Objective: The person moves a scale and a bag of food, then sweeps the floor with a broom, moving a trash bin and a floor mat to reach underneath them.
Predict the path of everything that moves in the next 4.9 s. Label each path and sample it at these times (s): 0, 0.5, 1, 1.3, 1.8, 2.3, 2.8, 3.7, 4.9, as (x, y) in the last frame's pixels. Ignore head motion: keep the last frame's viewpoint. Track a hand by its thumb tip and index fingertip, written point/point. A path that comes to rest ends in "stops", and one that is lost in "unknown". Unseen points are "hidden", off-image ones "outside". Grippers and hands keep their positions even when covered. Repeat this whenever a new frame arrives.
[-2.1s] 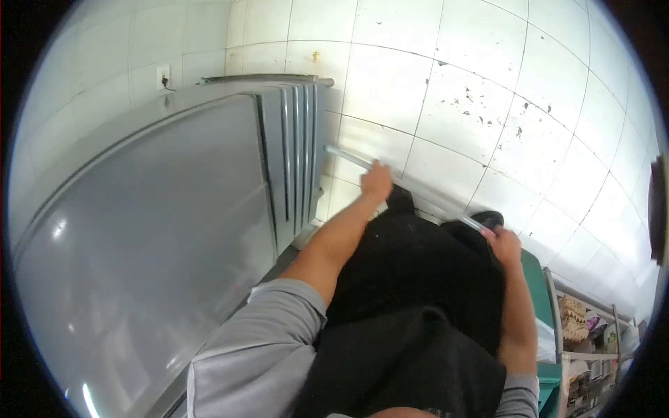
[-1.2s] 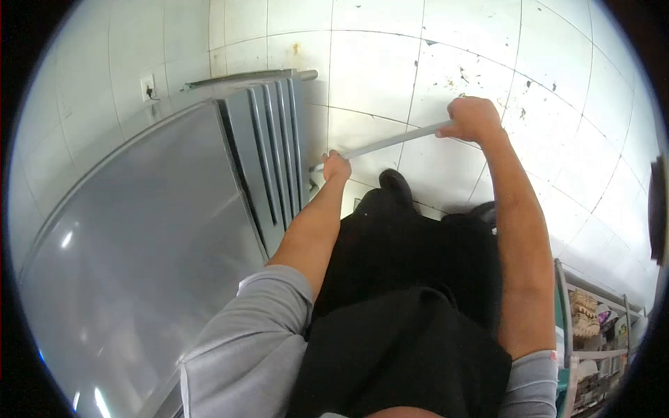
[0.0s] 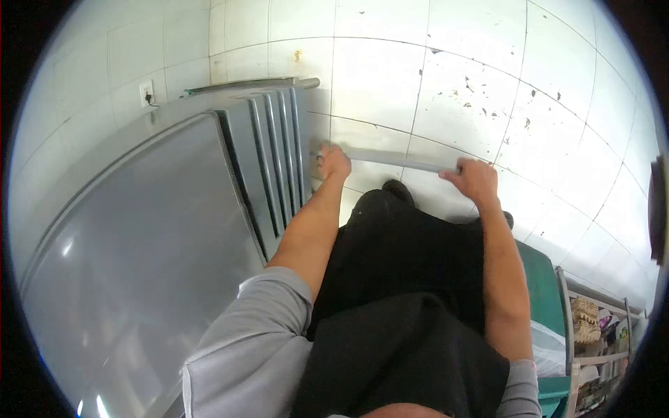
long-handled broom with green head: (361, 155) (377, 164) (404, 215) (449, 355) hidden hidden hidden hidden hidden
left hand: (343, 157)/(339, 149) (362, 162)/(358, 156) (449, 243)/(442, 231) (526, 348)/(514, 336) unknown
right hand: (443, 176)/(463, 174) (467, 192)/(486, 194) (517, 358)/(528, 364) unknown

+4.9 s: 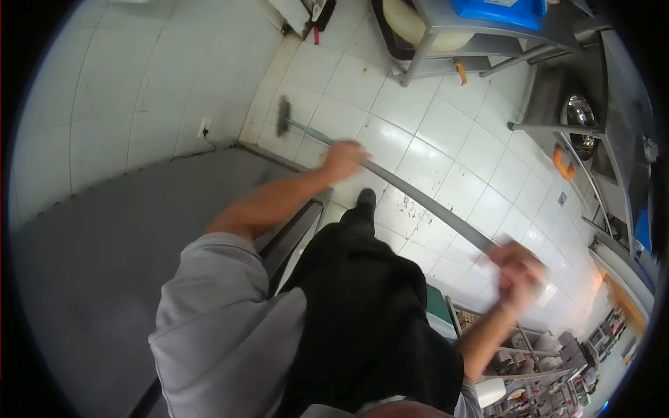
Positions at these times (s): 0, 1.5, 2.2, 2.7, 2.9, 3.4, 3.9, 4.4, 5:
long-handled broom with green head: (372, 167) (406, 138) (462, 280) (415, 254) (467, 324) (474, 384) (521, 303) (566, 294) (591, 300)
left hand: (358, 163)/(366, 158) (407, 123)/(399, 123) (459, 259)/(448, 254) (398, 207)/(389, 203) (456, 277)/(447, 269) (468, 341)/(463, 331) (499, 261)/(497, 252) (540, 265)/(537, 261) (567, 267)/(566, 263)
right hand: (510, 264)/(497, 274) (471, 366)/(478, 350) outside (443, 367)/(448, 367) outside outside (531, 381)/(523, 382) (577, 359)/(569, 363) (595, 368)/(590, 365)

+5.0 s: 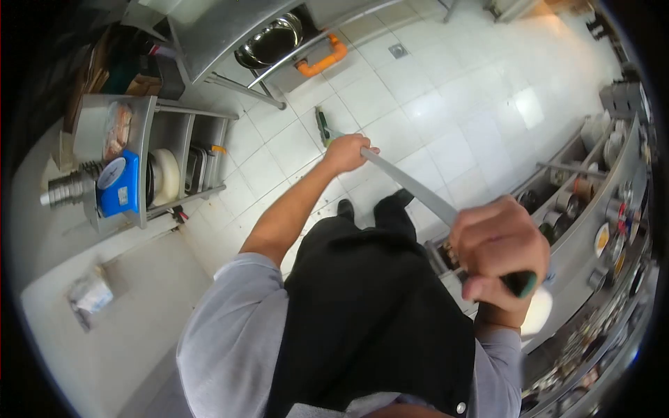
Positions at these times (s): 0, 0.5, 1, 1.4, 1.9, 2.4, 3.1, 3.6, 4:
long-handled broom with green head: (371, 156) (287, 103) (268, 64) (314, 67) (372, 91) (360, 86) (384, 74) (363, 70) (408, 72)
left hand: (369, 149)/(362, 150) (297, 96)/(292, 101) (292, 75)/(288, 81) (345, 93)/(337, 101) (370, 108)/(360, 111) (343, 95)/(340, 101) (376, 99)/(367, 105) (360, 92)/(353, 98) (392, 102)/(382, 104)
right hand: (461, 303)/(489, 274) (318, 153)/(328, 157) (261, 51)/(300, 52) outside/(454, 1) (512, 127)/(520, 140) (462, 92)/(481, 102) (548, 118)/(554, 134) (493, 90)/(511, 102) (602, 156)/(572, 145)

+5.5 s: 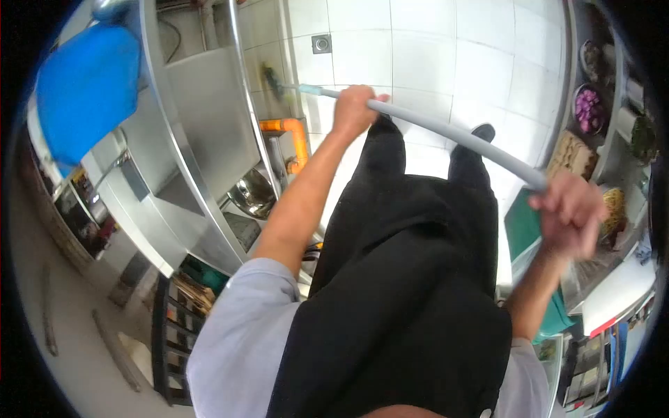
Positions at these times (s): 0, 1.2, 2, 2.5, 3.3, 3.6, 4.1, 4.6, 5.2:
long-handled broom with green head: (379, 107) (322, 63) (323, 30) (321, 17) (285, 46) (404, 65) (267, 89) (283, 134) (531, 397)
left hand: (387, 98)/(368, 106) (305, 70)/(297, 73) (310, 37)/(300, 40) (312, 27)/(299, 31) (283, 48)/(274, 49) (410, 72)/(402, 76) (344, 23)/(336, 33) (314, 64)/(309, 68) (533, 229)/(531, 213)
right hand: (603, 212)/(574, 221) (426, 47)/(412, 63) (465, 53)/(445, 63) (452, 41)/(438, 55) (352, 91)/(352, 93) (626, 275)/(599, 281) outside outside/(409, 412) unknown

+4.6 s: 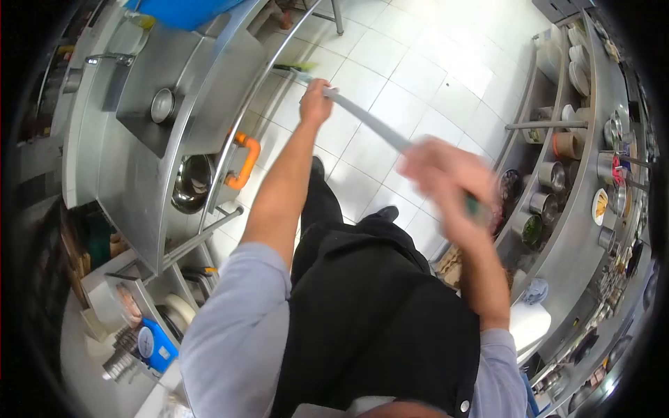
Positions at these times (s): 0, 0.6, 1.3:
long-handled broom with green head: (336, 96) (481, 262) (584, 69)
left hand: (334, 90)/(328, 91) (438, 223)/(438, 210) unknown

